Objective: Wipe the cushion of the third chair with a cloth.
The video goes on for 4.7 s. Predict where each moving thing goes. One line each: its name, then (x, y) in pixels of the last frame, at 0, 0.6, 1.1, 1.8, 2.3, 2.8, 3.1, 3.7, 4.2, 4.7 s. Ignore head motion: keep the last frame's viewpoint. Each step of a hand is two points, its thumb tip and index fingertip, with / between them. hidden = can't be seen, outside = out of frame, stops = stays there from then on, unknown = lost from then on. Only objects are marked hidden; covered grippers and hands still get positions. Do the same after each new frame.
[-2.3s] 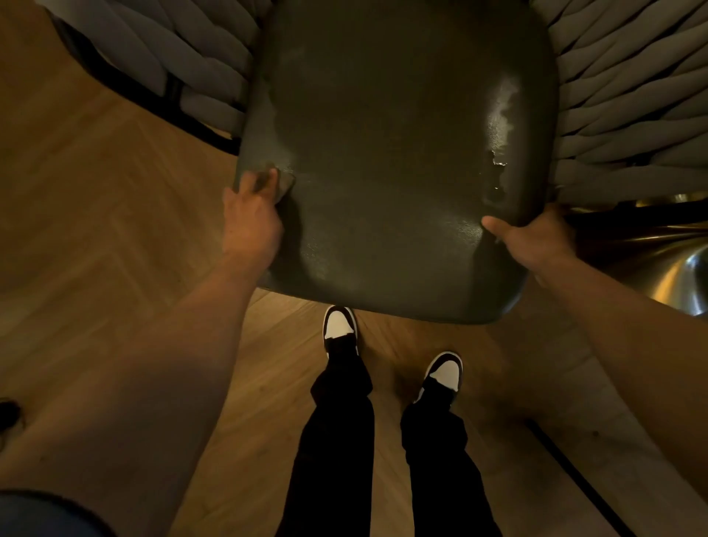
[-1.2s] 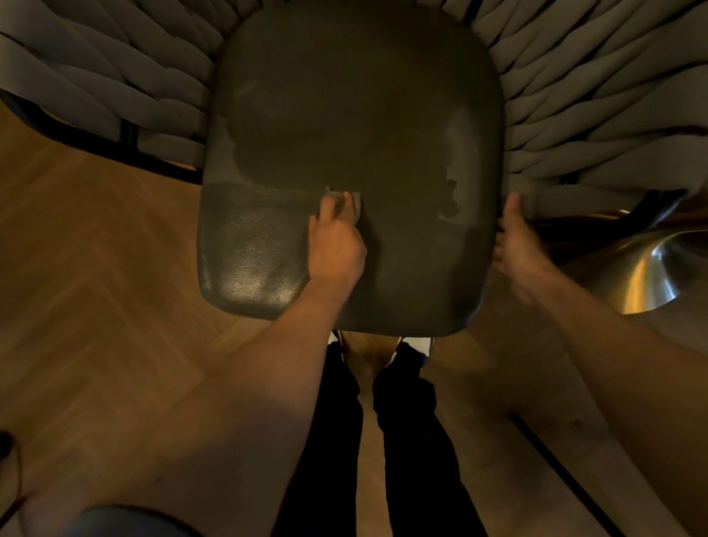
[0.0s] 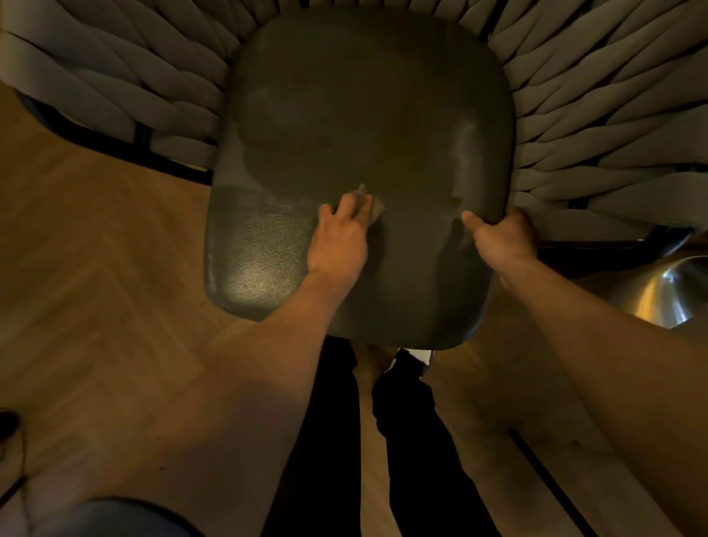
small grey-brown cloth: (365, 204) (206, 183) (220, 176) (399, 195) (478, 203) (418, 186) (335, 171) (205, 156) (242, 155) (380, 161)
left hand: (358, 228)/(365, 189) (209, 204)/(207, 174) (234, 195)/(228, 177) (402, 219)/(402, 191) (498, 244)/(496, 215) (401, 209)/(420, 177) (315, 199)/(332, 165) (205, 191)/(204, 155) (244, 176)/(244, 149) (379, 185)/(383, 151)
right hand: (462, 210)/(494, 210) (452, 219)/(497, 211) (485, 183)/(489, 206) (529, 163)/(520, 191) (513, 181)/(494, 203) (467, 183)/(493, 173) (447, 197)/(501, 170) (451, 200)/(504, 173) (528, 133)/(507, 166) (532, 141)/(513, 166)

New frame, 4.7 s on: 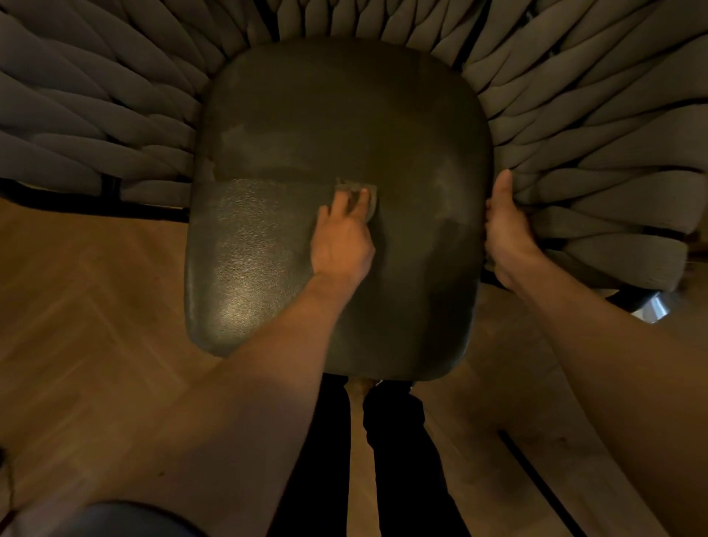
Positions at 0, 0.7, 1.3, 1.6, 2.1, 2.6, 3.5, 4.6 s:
small grey-brown cloth: (357, 197) (455, 218) (278, 182) (228, 173) (195, 165) (257, 169) (478, 195) (230, 151)
left hand: (357, 221)/(360, 186) (443, 237)/(458, 206) (256, 213)/(271, 170) (210, 209)/(221, 166) (199, 192)/(189, 158) (259, 190)/(255, 160) (470, 217)/(481, 185) (211, 185)/(218, 142)
right hand: (507, 173)/(490, 188) (468, 187)/(470, 192) (418, 216)/(484, 177) (419, 217)/(487, 179) (448, 173)/(480, 183) (510, 153)/(486, 186) (494, 163)/(467, 190) (432, 175)/(475, 169)

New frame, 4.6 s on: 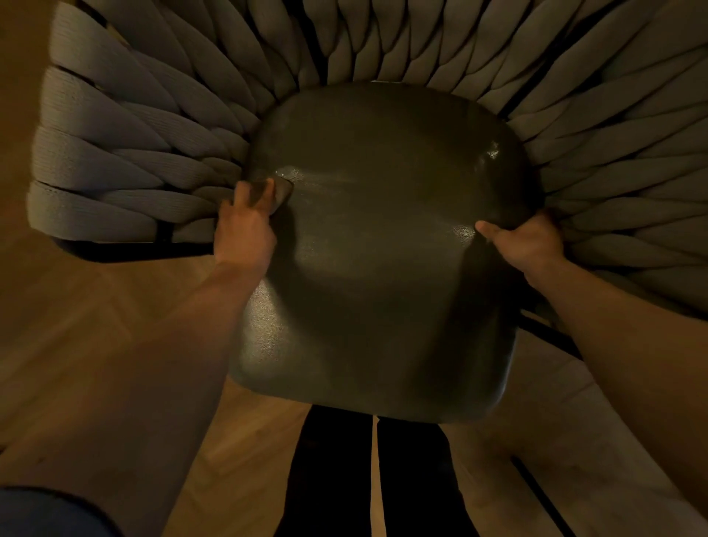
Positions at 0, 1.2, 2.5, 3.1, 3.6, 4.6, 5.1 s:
small grey-brown cloth: (275, 190) (438, 197) (351, 176) (257, 149) (303, 150) (533, 185) (440, 162)
left hand: (256, 224)/(265, 182) (435, 228)/(435, 183) (326, 202)/(345, 159) (246, 181)/(246, 137) (300, 180)/(295, 144) (528, 214)/(535, 177) (413, 176)/(435, 139)
right hand: (474, 221)/(515, 214) (575, 168)/(532, 209) (476, 200)/(517, 185) (483, 196)/(519, 188) (561, 137)/(539, 178) (575, 156)/(526, 183) (499, 171)/(536, 157)

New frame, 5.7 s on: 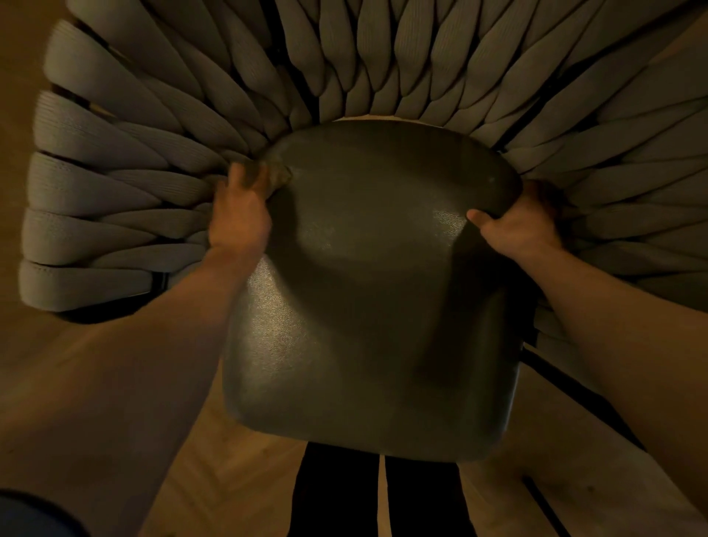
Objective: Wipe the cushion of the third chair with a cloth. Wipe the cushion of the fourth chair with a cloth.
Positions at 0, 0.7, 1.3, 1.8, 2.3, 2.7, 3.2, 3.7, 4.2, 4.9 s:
small grey-brown cloth: (271, 175) (350, 171) (495, 187) (464, 187) (346, 164) (280, 150) (334, 120) (472, 140) (519, 252) (474, 422)
left hand: (249, 203)/(259, 163) (350, 197)/(342, 157) (481, 216)/(491, 176) (446, 204)/(469, 166) (317, 188)/(340, 146) (275, 183)/(271, 139) (338, 139)/(347, 110) (458, 159)/(478, 132) (505, 270)/(525, 261) (471, 410)/(488, 398)
right hand: (470, 210)/(522, 184) (531, 163)/(540, 181) (542, 170)/(541, 189) (483, 211)/(517, 168) (470, 212)/(514, 168) (474, 203)/(519, 185) (479, 189)/(514, 182) (498, 226)/(519, 208) (522, 307)/(519, 278) (545, 406)/(494, 404)

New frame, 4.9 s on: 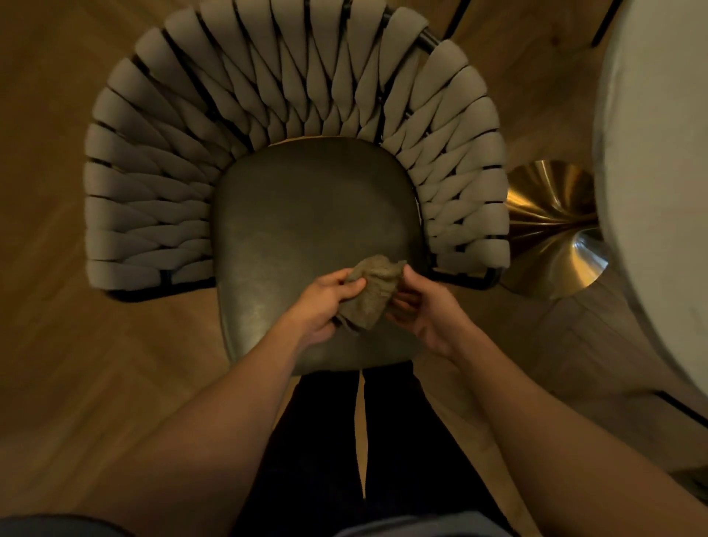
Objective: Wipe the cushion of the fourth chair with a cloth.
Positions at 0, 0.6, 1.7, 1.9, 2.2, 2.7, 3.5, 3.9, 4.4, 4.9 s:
small grey-brown cloth: (371, 291) (358, 313) outside outside outside outside outside outside outside outside
left hand: (365, 283)/(376, 277) (345, 316)/(338, 294) outside outside outside outside outside outside outside outside
right hand: (402, 269)/(383, 281) (384, 297)/(389, 296) outside/(31, 368) outside outside outside outside outside outside outside

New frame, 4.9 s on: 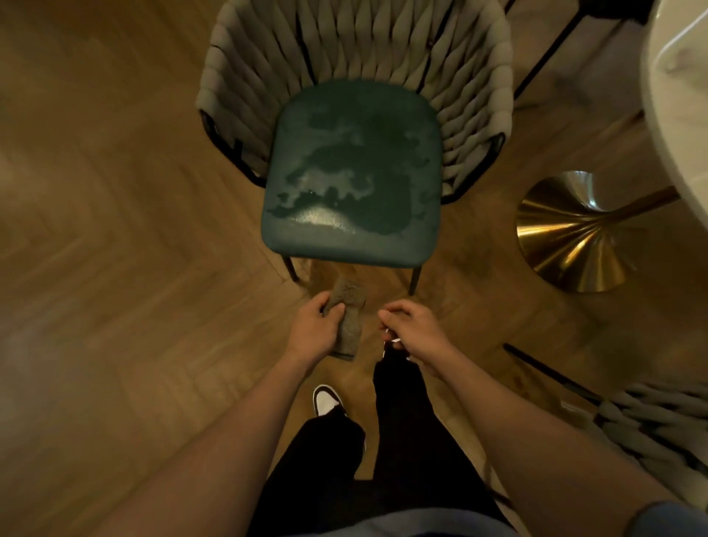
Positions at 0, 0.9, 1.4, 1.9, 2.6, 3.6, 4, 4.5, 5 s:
small grey-brown cloth: (346, 318) (270, 248) (320, 247) (431, 257) (352, 244) (309, 233) (402, 241) (430, 247) (352, 229)
left hand: (343, 303)/(351, 299) (267, 246)/(267, 234) (321, 255)/(322, 246) (435, 266)/(435, 259) (349, 253)/(350, 240) (312, 241)/(313, 228) (404, 255)/(404, 241) (423, 263)/(434, 245) (343, 241)/(350, 221)
right hand: (382, 311)/(379, 311) (436, 237)/(433, 245) (442, 237)/(433, 244) (440, 230)/(426, 249) (412, 241)/(433, 239) (436, 218)/(428, 241) (448, 224)/(430, 241) (439, 224)/(428, 247) (419, 234)/(436, 234)

